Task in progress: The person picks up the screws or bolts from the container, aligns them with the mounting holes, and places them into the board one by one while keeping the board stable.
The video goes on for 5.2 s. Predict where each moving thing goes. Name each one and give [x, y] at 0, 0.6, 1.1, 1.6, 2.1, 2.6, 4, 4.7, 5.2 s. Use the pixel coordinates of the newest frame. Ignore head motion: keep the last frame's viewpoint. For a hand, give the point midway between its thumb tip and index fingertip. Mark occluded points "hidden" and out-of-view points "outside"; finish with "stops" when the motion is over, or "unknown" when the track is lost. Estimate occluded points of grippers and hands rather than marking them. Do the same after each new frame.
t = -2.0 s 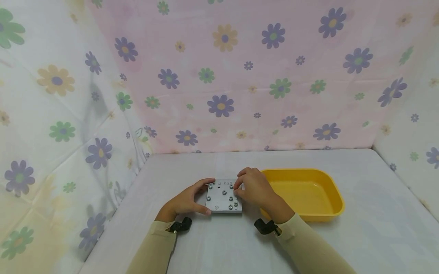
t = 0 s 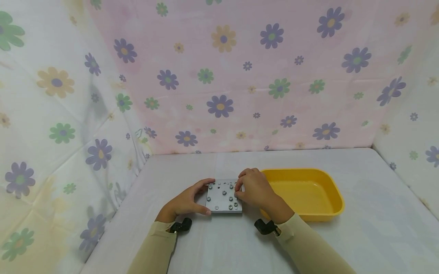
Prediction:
right hand: [230, 195] [230, 192] [234, 185] [243, 183] [252, 184] [258, 184] [263, 194] [267, 193] [267, 192]

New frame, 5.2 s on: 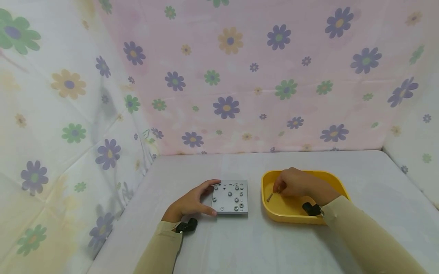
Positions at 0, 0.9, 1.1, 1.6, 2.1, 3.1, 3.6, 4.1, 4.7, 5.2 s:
short silver bolt: [275, 193] [278, 193] [278, 192] [278, 189] [275, 183] [257, 175] [247, 178] [242, 181] stops
right hand: [273, 194] [275, 195] [275, 194] [275, 189] [270, 183] [253, 176] [243, 177] [238, 180] [236, 185] [236, 181]

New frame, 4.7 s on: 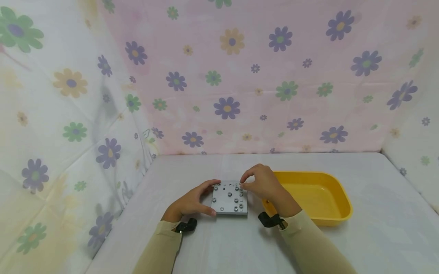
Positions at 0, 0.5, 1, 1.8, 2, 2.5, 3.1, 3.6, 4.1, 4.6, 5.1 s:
short silver bolt: [241, 185] [240, 182] [229, 182] [222, 186] stops
right hand: [236, 185] [236, 181] [226, 180] [217, 184] [218, 185] [218, 186] [219, 187] stops

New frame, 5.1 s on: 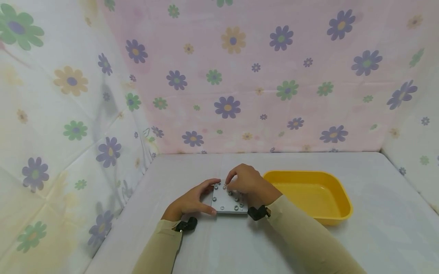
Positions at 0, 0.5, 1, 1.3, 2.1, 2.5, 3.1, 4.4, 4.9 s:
right hand: [222, 186] [230, 182] [238, 184] [244, 186] [262, 189] [267, 192] [265, 199] stops

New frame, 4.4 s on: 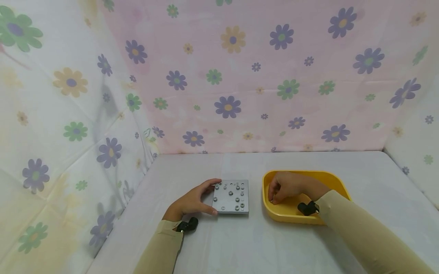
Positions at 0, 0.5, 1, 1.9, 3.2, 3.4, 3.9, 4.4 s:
long thin screw: [271, 199] [270, 197] [270, 191] [270, 189] [261, 186] [257, 184] [251, 179] [242, 177]
right hand: [267, 201] [267, 198] [267, 192] [268, 192] [256, 183] [253, 182] [246, 178] [238, 175]

